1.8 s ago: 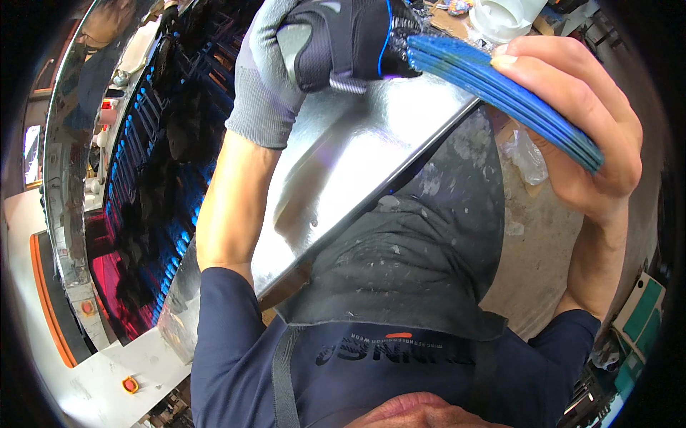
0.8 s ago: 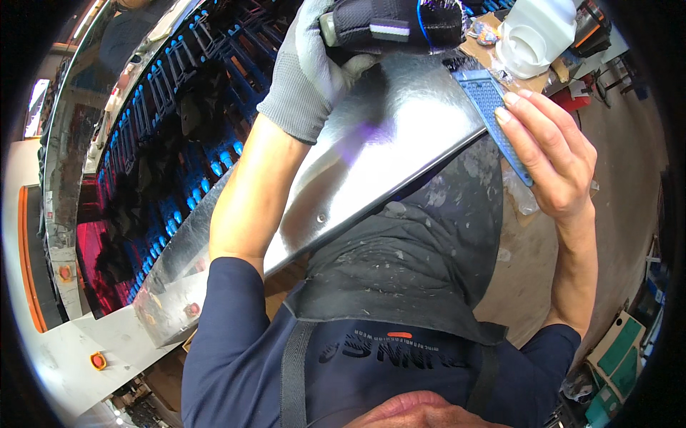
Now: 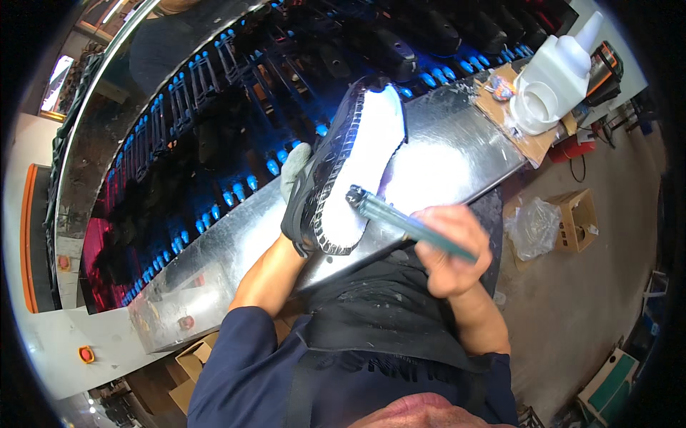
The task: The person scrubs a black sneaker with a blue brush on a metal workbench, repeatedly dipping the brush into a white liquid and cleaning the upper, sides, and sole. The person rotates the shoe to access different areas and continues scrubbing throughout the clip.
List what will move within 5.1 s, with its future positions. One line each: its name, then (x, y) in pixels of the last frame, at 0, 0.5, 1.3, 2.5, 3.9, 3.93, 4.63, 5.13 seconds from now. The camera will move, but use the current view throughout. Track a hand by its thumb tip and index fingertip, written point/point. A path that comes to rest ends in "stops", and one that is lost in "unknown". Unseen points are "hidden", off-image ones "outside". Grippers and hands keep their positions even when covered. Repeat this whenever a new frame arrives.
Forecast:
blue brush: (409, 223) (415, 172) (472, 156) (515, 159) (505, 149) (503, 148) (514, 159) (537, 165)
black sneaker with blue trim: (345, 166) (266, 122) hidden hidden (309, 77) stops
black sneaker with blue trim and grey logo: (391, 51) (391, 51) (391, 51) (391, 51) (391, 51) (391, 51) (361, 44) (413, 136)
left hand: (300, 147)/(356, 140) (241, 88)/(253, 87) (329, 107)/(312, 85) (416, 211)/(413, 212) (441, 204)/(435, 195) (440, 204)/(435, 194) (394, 41)/(356, 32) (376, 157)/(377, 100)
right hand: (423, 223)/(425, 203) (430, 182)/(418, 177) (488, 168)/(477, 163) (520, 168)/(511, 165) (512, 159)/(505, 158) (511, 157)/(504, 156) (521, 167)/(514, 165) (544, 173)/(535, 170)

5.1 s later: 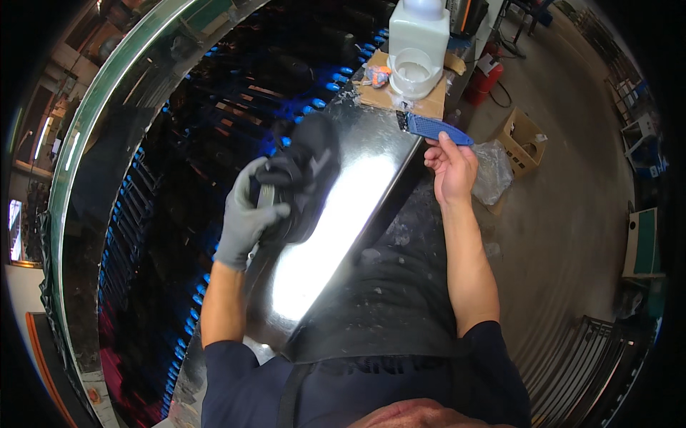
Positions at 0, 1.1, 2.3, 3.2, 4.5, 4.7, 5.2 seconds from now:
blue brush: (434, 129) (464, 77) (446, 85) (405, 179) (399, 148) (406, 165) (407, 129)
black sneaker with blue trim and grey logo: (301, 177) (330, 136) (337, 189) (333, 190) (323, 199) (319, 203) (313, 221)
left hand: (287, 207)/(268, 160) (362, 175)/(317, 88) (315, 222)/(314, 206) (315, 222)/(315, 202) (310, 241)/(293, 199) (289, 240)/(277, 194) (283, 252)/(285, 213)
right hand: (444, 133)/(435, 135) (466, 76)/(464, 78) (456, 85)/(449, 88) (406, 188)/(408, 174) (406, 157)/(400, 157) (414, 172)/(409, 166) (416, 128)/(413, 134)

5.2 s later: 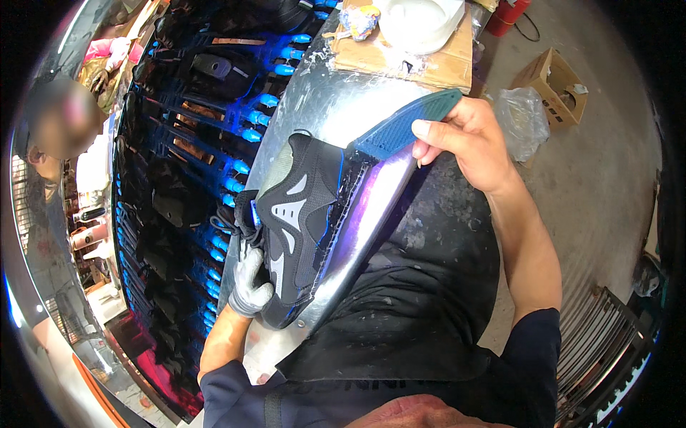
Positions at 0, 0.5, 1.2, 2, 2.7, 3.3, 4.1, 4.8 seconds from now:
blue brush: (402, 126) (410, 193) (418, 212) (406, 233) (462, 150) (472, 238) (539, 252) (560, 111)
black sneaker with blue trim and grey logo: (303, 223) (306, 219) (326, 167) (326, 165) (332, 162) (345, 157) (412, 108) (365, 41)
left hand: (272, 279)/(265, 234) (267, 275)/(259, 232) (332, 224)/(298, 203) (336, 230)/(297, 201) (360, 213)/(325, 150) (359, 216)/(345, 120) (394, 164)/(412, 42) (341, 96)/outside
right hand: (417, 126)/(412, 131) (420, 201)/(416, 185) (425, 226)/(421, 211) (419, 248)/(414, 227) (488, 166)/(474, 153) (481, 263)/(491, 231) (554, 270)/(576, 247) (579, 142)/(579, 110)

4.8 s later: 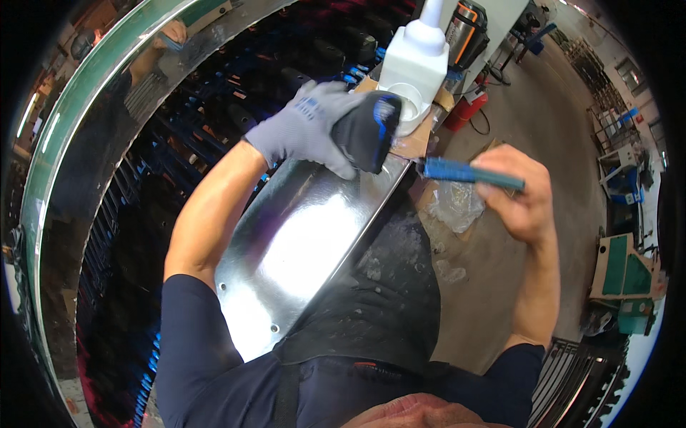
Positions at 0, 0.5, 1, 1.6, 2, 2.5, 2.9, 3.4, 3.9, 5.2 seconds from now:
blue brush: (467, 173) (448, 146) (444, 112) (428, 105) (427, 129) (407, 174) (407, 169) (392, 213) (400, 188) (372, 234)
black sneaker with blue trim and grey logo: (368, 131) (320, 193) (311, 197) (313, 209) (313, 214) (310, 220) (310, 220) (313, 217) (318, 213) (318, 208)
left hand: (342, 162)/(372, 103) (300, 211)/(316, 161) (287, 209)/(299, 172) (291, 211)/(300, 176) (282, 223)/(297, 179) (269, 238)/(292, 191) (270, 238)/(295, 191) (279, 227)/(300, 183) (296, 211)/(308, 174) (299, 203)/(312, 166)
right hand: (479, 188)/(477, 171) (458, 148)/(452, 148) (445, 113)/(444, 114) (432, 100)/(435, 110) (437, 131)/(429, 132) (421, 176)/(407, 173) (418, 177)/(409, 171) (395, 222)/(398, 204) (405, 201)/(407, 187) (381, 244)/(380, 223)

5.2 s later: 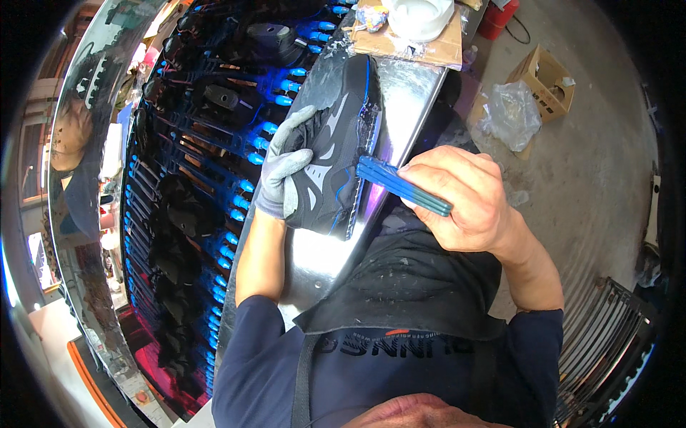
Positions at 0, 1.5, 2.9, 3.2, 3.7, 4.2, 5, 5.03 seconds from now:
blue brush: (401, 184) (399, 195) (435, 170) (451, 151) (442, 143) (457, 112) (487, 120) (488, 118)
black sneaker with blue trim and grey logo: (334, 155) (339, 154) (330, 115) (333, 112) (333, 110) (334, 100) (341, 67) (343, 65)
left hand: (307, 157)/(316, 107) (310, 150)/(322, 106) (299, 94)/(303, 55) (294, 85)/(300, 51) (299, 84)/(302, 48) (286, 72)/(296, 44) (287, 31)/(323, 14) (288, 29)/(326, 13)
right hand: (418, 195)/(408, 170) (432, 189)/(412, 178) (458, 168)/(443, 148) (472, 159)/(464, 135) (466, 145)/(449, 124) (477, 133)/(472, 111) (499, 131)/(493, 93) (502, 130)/(493, 90)

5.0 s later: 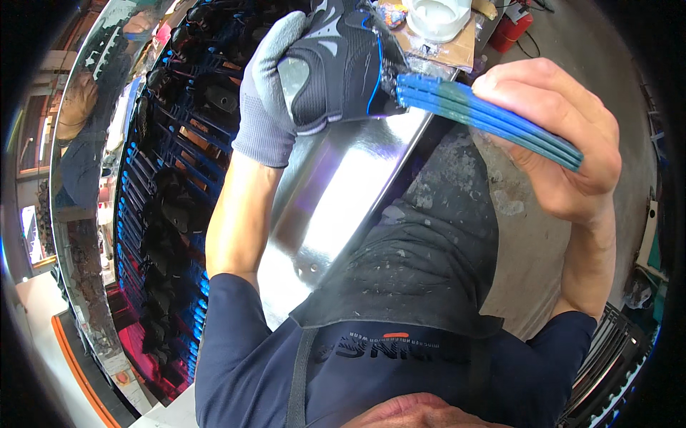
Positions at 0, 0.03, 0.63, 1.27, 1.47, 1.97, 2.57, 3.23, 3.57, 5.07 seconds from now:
blue brush: (480, 116) (481, 114) (465, 115) (491, 87) (428, 140) (420, 155) (493, 37) (464, 15) stops
black sneaker with blue trim and grey logo: (341, 64) (343, 62) (346, 51) (333, 55) (337, 101) (331, 128) (343, 115) (333, 108) (343, 97) (368, 75)
left hand: (291, 27)/(328, 12) (292, 24)/(330, 11) (283, 8)/(340, 1) (281, 35)/(333, 12) (291, 80)/(341, 59) (307, 108)/(305, 79) (296, 93)/(307, 69) (282, 87)/(295, 65) (291, 72)/(302, 51) (320, 55)/(328, 40)
right hand: (493, 131)/(487, 91) (496, 130)/(487, 88) (511, 125)/(480, 91) (510, 112)/(508, 81) (459, 130)/(446, 111) (429, 167)/(432, 146) (511, 45)/(498, 46) (473, 55)/(470, 62) (451, 126)/(454, 119) (440, 129)/(453, 101)

